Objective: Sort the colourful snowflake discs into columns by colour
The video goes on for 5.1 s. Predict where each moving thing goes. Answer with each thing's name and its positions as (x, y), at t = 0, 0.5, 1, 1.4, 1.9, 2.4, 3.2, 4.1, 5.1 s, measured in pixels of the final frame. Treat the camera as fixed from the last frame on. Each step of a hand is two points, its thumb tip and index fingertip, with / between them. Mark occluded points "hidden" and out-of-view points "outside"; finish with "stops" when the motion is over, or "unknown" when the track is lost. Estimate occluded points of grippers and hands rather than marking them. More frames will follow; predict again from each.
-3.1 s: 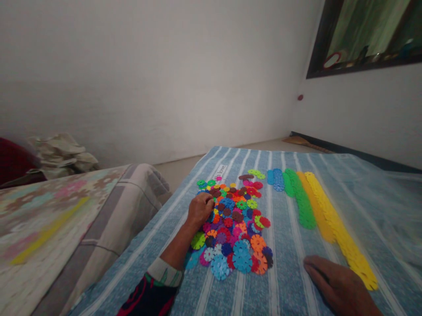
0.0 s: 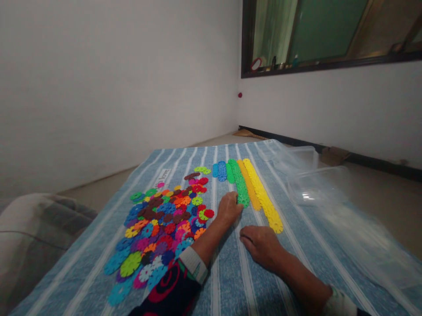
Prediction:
small amber snowflake disc: hidden hidden hidden hidden hidden hidden hidden (165, 202) (217, 194)
left hand: (238, 205)/(239, 203) (241, 207)/(243, 203) (201, 207)/(203, 206) (128, 218)/(133, 218) (123, 223)/(128, 222) (129, 217)/(133, 214) (132, 214)/(135, 211) (133, 218)/(138, 215) (133, 214)/(137, 211)
right hand: (243, 238)/(244, 243) (245, 240)/(245, 246) (246, 242)/(244, 247) (246, 242)/(245, 245) (242, 240)/(244, 244) (218, 233)/(221, 239) (154, 251)/(161, 234) (160, 213)/(171, 214) (218, 192)/(217, 195)

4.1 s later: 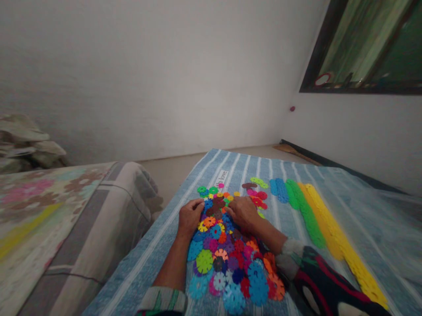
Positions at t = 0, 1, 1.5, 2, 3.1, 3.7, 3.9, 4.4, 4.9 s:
small amber snowflake disc: (229, 199) (285, 210) (334, 243) (338, 250) (337, 247) hidden hidden hidden hidden
small amber snowflake disc: hidden (239, 191) (239, 191) (239, 191) (239, 191) (239, 191) (238, 193) (237, 193) (302, 220)
right hand: (226, 209)/(232, 212) (287, 208)/(285, 211) (335, 240)/(332, 241) (336, 243)/(334, 247) (335, 243)/(334, 241) (257, 209)/(257, 212) (238, 196)/(242, 197) (236, 195)/(239, 192) (305, 217)/(305, 222)

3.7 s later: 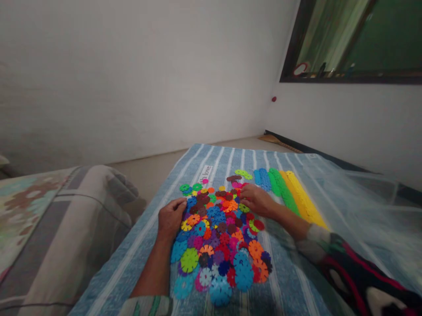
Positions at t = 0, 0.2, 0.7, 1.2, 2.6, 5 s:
small amber snowflake disc: (222, 189) (222, 189) (222, 189) (282, 207) hidden hidden
small amber snowflake disc: hidden hidden hidden hidden (235, 195) (313, 230)
right hand: (241, 202)/(241, 205) (222, 192)/(226, 192) (221, 191)/(224, 187) (285, 204)/(285, 209) (238, 198)/(239, 201) (314, 227)/(310, 228)

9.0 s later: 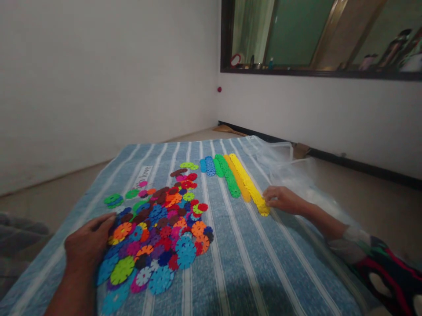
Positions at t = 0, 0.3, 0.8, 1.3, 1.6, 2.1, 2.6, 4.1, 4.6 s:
yellow snowflake disc: (264, 208) (267, 211) (254, 226) (254, 226) (254, 226) (254, 226) (254, 226) (254, 226) hidden
yellow snowflake disc: (115, 239) (115, 239) (115, 239) (115, 239) (115, 239) hidden hidden (154, 213) (255, 206)
left hand: (112, 218)/(114, 218) (112, 219)/(114, 217) (114, 223)/(117, 220) (112, 224)/(117, 221) (109, 224)/(117, 222) (103, 223)/(115, 223) (106, 223)/(117, 225) (136, 218)/(140, 219) (124, 216)/(125, 216)
right hand: (265, 203)/(266, 207) (267, 207)/(267, 211) (249, 213)/(249, 216) (171, 243)/(173, 246) (128, 247)/(133, 249) (120, 250)/(118, 248) (128, 233)/(130, 232) (166, 208)/(162, 213) (257, 202)/(256, 207)

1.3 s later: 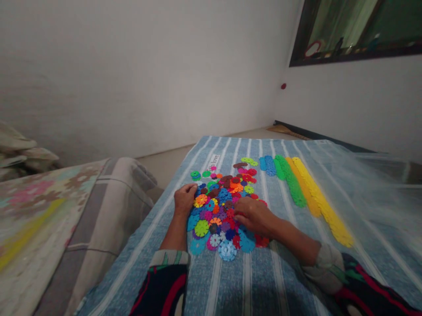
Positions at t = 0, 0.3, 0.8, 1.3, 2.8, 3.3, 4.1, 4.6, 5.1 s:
yellow snowflake disc: (198, 204) (198, 204) hidden hidden (228, 188) (328, 217) (344, 238) (348, 241) (348, 241)
left hand: (196, 186)/(197, 186) (194, 185)/(197, 186) (192, 184)/(196, 187) (193, 184)/(197, 188) (213, 188)/(213, 189) (205, 184)/(204, 183) (205, 186)/(205, 187) stops
right hand: (236, 217)/(236, 219) (207, 206)/(208, 209) (200, 206)/(198, 204) (205, 197)/(205, 197) (234, 187)/(230, 190) (331, 213)/(327, 218) (325, 222)/(321, 226) (228, 212)/(225, 211) unknown

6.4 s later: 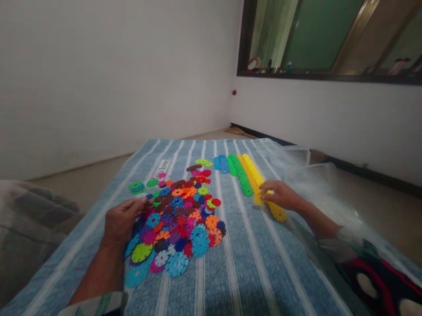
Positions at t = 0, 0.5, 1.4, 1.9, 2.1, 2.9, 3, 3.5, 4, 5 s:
yellow snowflake disc: (259, 197) (282, 217) (283, 222) (283, 222) (283, 222) (283, 222) (283, 222) (283, 222) (283, 222) hidden
yellow snowflake disc: hidden hidden hidden (175, 214) (175, 214) (177, 213) (177, 213) (193, 208) (230, 207) (283, 220)
left hand: (147, 203)/(146, 202) (148, 202)/(147, 201) (192, 218)/(191, 206) (205, 222)/(208, 214) (209, 224)/(214, 217) (176, 217)/(175, 215) (174, 219)/(175, 215) (190, 208)/(192, 207) (219, 218)/(220, 219) (216, 220)/(216, 225)
right hand: (261, 197)/(262, 200) (283, 211)/(284, 215) (222, 232)/(219, 235) (223, 233)/(218, 235) (223, 232)/(219, 236) (223, 230)/(220, 234) (223, 230)/(220, 233) (225, 224)/(220, 225) (236, 207)/(235, 212) (278, 211)/(274, 212)

